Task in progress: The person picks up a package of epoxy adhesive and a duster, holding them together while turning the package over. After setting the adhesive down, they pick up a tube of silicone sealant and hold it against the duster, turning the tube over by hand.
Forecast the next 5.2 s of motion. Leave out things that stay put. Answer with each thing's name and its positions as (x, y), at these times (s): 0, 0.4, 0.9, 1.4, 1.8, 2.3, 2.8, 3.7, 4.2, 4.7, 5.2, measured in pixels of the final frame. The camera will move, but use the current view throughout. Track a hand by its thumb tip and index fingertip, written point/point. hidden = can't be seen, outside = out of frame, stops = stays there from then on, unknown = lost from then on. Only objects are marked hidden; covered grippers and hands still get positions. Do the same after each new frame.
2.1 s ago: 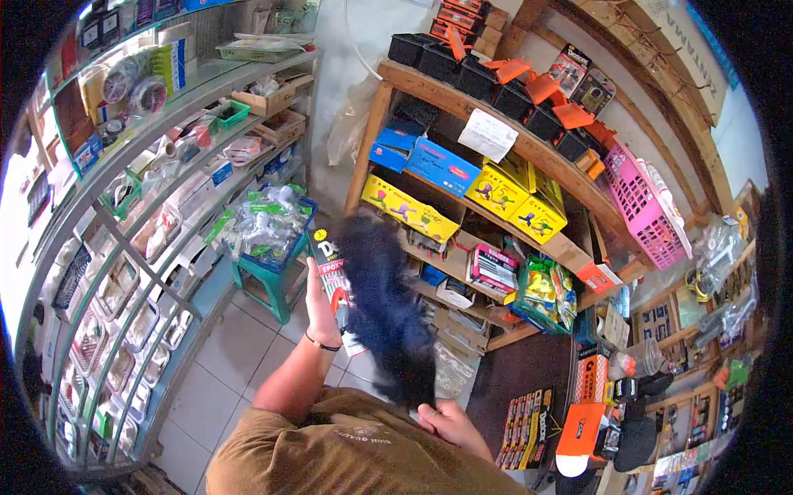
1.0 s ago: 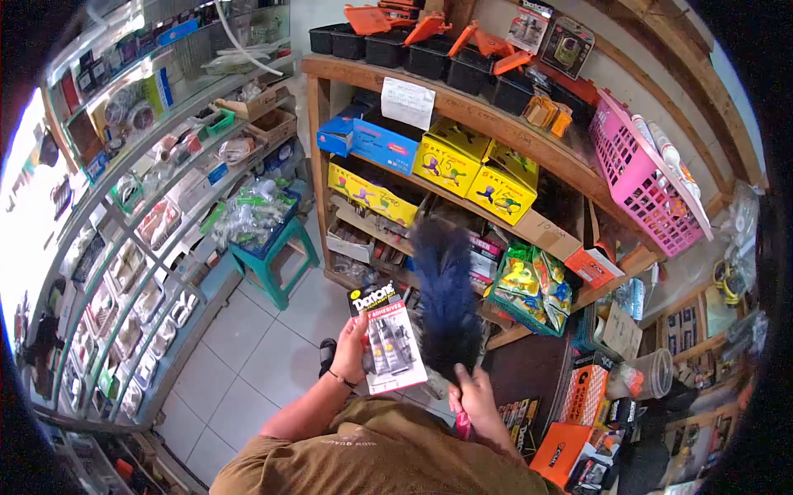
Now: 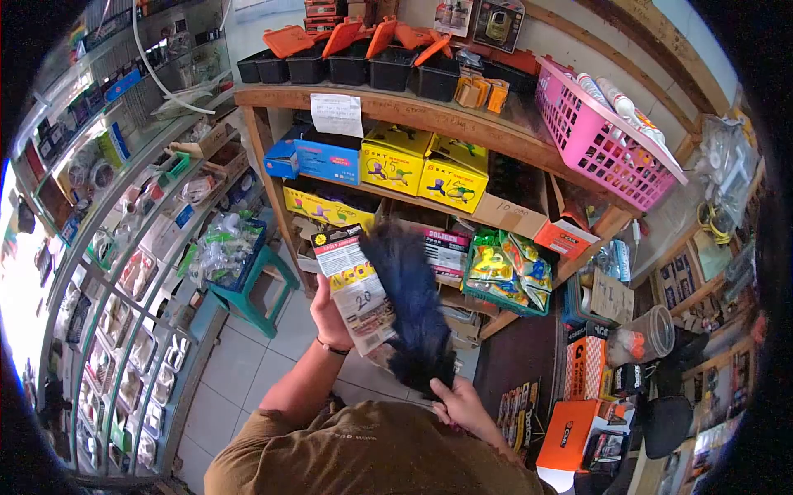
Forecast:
Dextone epoxy adhesive package: (354, 290) (388, 293) (409, 309) (384, 321) (418, 318) (403, 324) (342, 304) (321, 244) (315, 251) (305, 259) (345, 249)
dark feather duster with pink handle: (411, 309) (368, 340) (393, 340) (433, 338) (384, 357) (370, 366) (391, 326) (302, 301) (358, 273) (340, 282) (328, 308)
left hand: (315, 275)/(356, 257) (344, 275)/(390, 258) (351, 295)/(406, 277) (344, 298)/(390, 279) (386, 298)/(429, 283) (368, 302)/(415, 288) (326, 273)/(378, 262) (297, 219)/(346, 218) (284, 228)/(328, 219) (297, 227)/(335, 223) (316, 224)/(365, 223)
right hand: (432, 381)/(434, 397) (418, 404)/(423, 406) (423, 414)/(430, 424) (445, 411)/(444, 421) (431, 422)/(435, 424) (427, 421)/(438, 434) (409, 397)/(423, 415) (328, 364)/(346, 381) (359, 345)/(374, 363) (364, 343)/(376, 359) (360, 368)/(372, 385)

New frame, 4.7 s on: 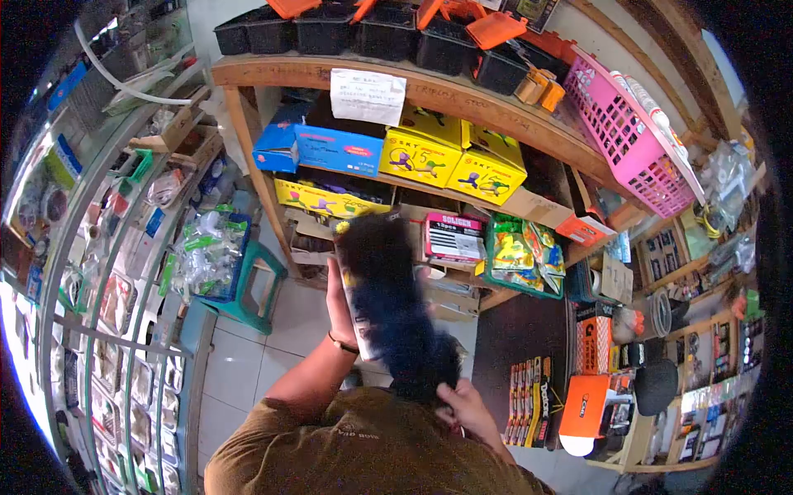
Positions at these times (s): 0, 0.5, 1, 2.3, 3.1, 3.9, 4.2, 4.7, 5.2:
Dextone epoxy adhesive package: (356, 297) (414, 286) (410, 279) (388, 272) (411, 260) (380, 281) (381, 285) (369, 293) (390, 284)
dark feather duster with pink handle: (394, 312) (382, 342) (388, 328) (442, 291) (384, 299) (346, 342) (354, 341) (416, 303) (449, 295)
left hand: (338, 258)/(385, 245) (372, 258)/(431, 250) (369, 258)/(420, 248) (356, 232)/(411, 222) (358, 244)/(411, 228) (335, 256)/(399, 241) (345, 261)/(401, 244) (353, 255)/(409, 241) (349, 247)/(405, 235)
right hand: (439, 379)/(449, 389) (438, 404)/(447, 414) (431, 401)/(447, 409) (458, 364)/(457, 385) (425, 377)/(439, 390) (419, 405)/(441, 411) (425, 393)/(439, 406) (439, 390)/(441, 400) (447, 376)/(452, 394)

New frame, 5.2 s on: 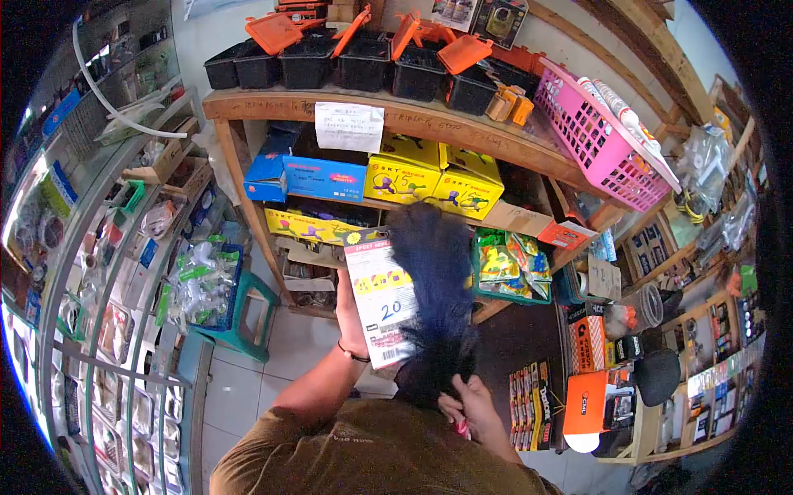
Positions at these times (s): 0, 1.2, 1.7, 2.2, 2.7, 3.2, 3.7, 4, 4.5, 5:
Dextone epoxy adhesive package: (380, 299) (373, 295) (369, 288) (383, 273) (355, 287) (362, 289) (394, 276) (394, 273) (388, 272) (358, 279)
dark feather duster with pink handle: (437, 307) (410, 298) (407, 295) (351, 325) (402, 294) (425, 286) (365, 311) (366, 309) (353, 316) (412, 284)
left hand: (340, 268)/(392, 253) (354, 261)/(403, 243) (346, 255)/(393, 240) (348, 257)/(394, 241) (320, 260)/(367, 244) (322, 264)/(372, 246) (341, 258)/(395, 245) (348, 258)/(399, 245) (342, 253)/(392, 238) (319, 255)/(365, 233)
right hand: (443, 383)/(449, 400) (434, 374)/(444, 390) (438, 367)/(448, 384) (415, 388)/(435, 399) (426, 368)/(444, 386) (434, 363)/(446, 384) (429, 380)/(438, 396) (429, 379)/(440, 397) (424, 379)/(437, 395) (431, 365)/(439, 382)

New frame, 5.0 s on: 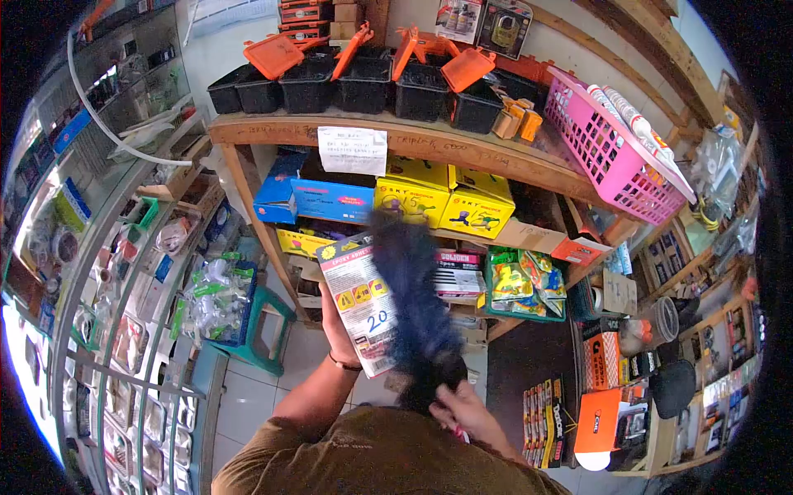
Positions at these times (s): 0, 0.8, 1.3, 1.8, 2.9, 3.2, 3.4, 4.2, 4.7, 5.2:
Dextone epoxy adhesive package: (362, 307) (393, 301) (386, 307) (348, 322) (403, 272) (378, 311) (368, 346) (401, 386) (460, 312) (551, 88)
dark feather duster with pink handle: (419, 309) (376, 338) (361, 353) (396, 325) (391, 311) (433, 263) (446, 227) (452, 211) stops
left hand: (322, 283)/(369, 261) (331, 291)/(384, 270) (345, 291)/(391, 271) (322, 301)/(361, 282) (370, 274)/(391, 268) (343, 274)/(388, 267) (327, 312)/(390, 307) (411, 351)/(419, 347) (447, 301)/(449, 281) (541, 85)/(531, 62)
right hand: (435, 389)/(444, 406) (429, 407)/(444, 423) (422, 413)/(447, 426) (426, 400)/(450, 416) (450, 403)/(442, 397) (466, 363)/(455, 358) (463, 293)/(459, 295) (440, 419)/(450, 394) (478, 332)/(495, 295) (551, 131)/(591, 68)

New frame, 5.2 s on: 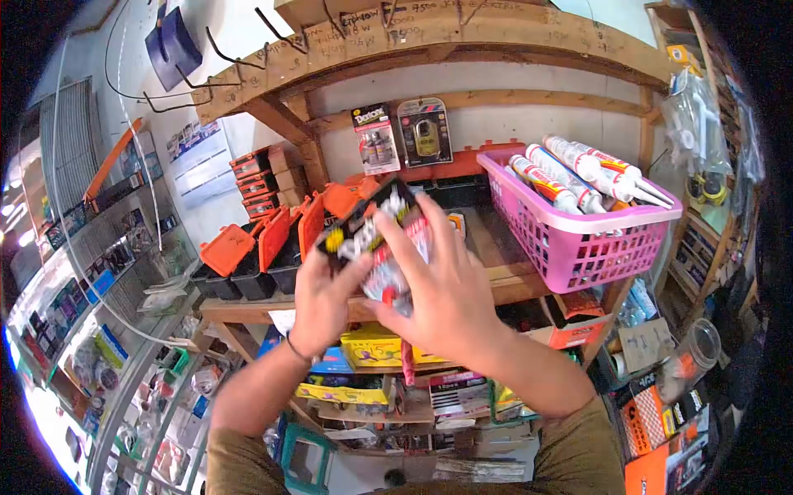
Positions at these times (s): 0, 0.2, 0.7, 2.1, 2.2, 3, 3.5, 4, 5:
Dextone epoxy adhesive package: (384, 247) (370, 195) (370, 129) (372, 140) stops
left hand: (366, 254)/(357, 229) (352, 193)/(349, 175) (338, 167)/(333, 145) (364, 195)/(357, 184) (359, 190)/(353, 179) (437, 358)/(442, 331) outside outside (467, 450)/(465, 451)
right hand: (385, 302)/(387, 214) (365, 242)/(367, 160) (367, 150)/(374, 107) (359, 156)/(373, 119) (358, 153)/(373, 118) (466, 346)/(462, 339) outside outside (522, 454)/(523, 454)

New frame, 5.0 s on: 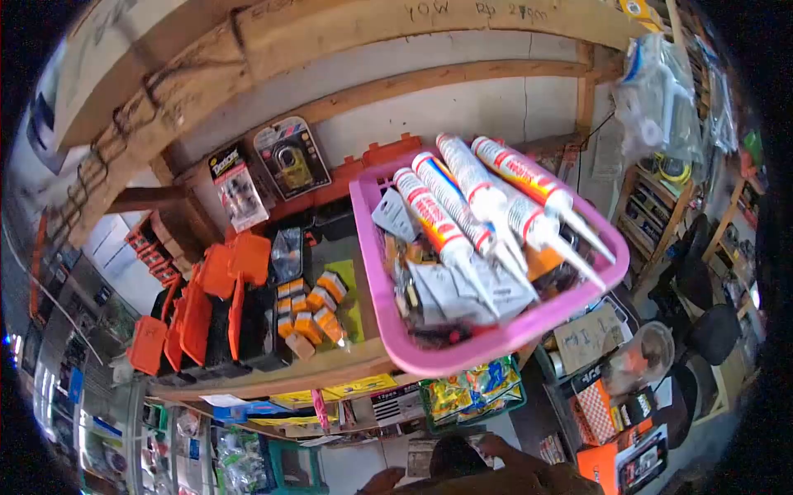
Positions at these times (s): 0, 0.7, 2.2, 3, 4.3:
white silicone sealant tube: (472, 183) (472, 183) (469, 181) (343, 228) outside
left hand: (406, 467)/(408, 464) (302, 443)/(327, 420) (474, 186)/(485, 153) (333, 342)/(266, 309) outside
right hand: (473, 447)/(475, 446) (519, 472)/(479, 448) (507, 254)/(514, 185) (559, 350)/(560, 341) outside

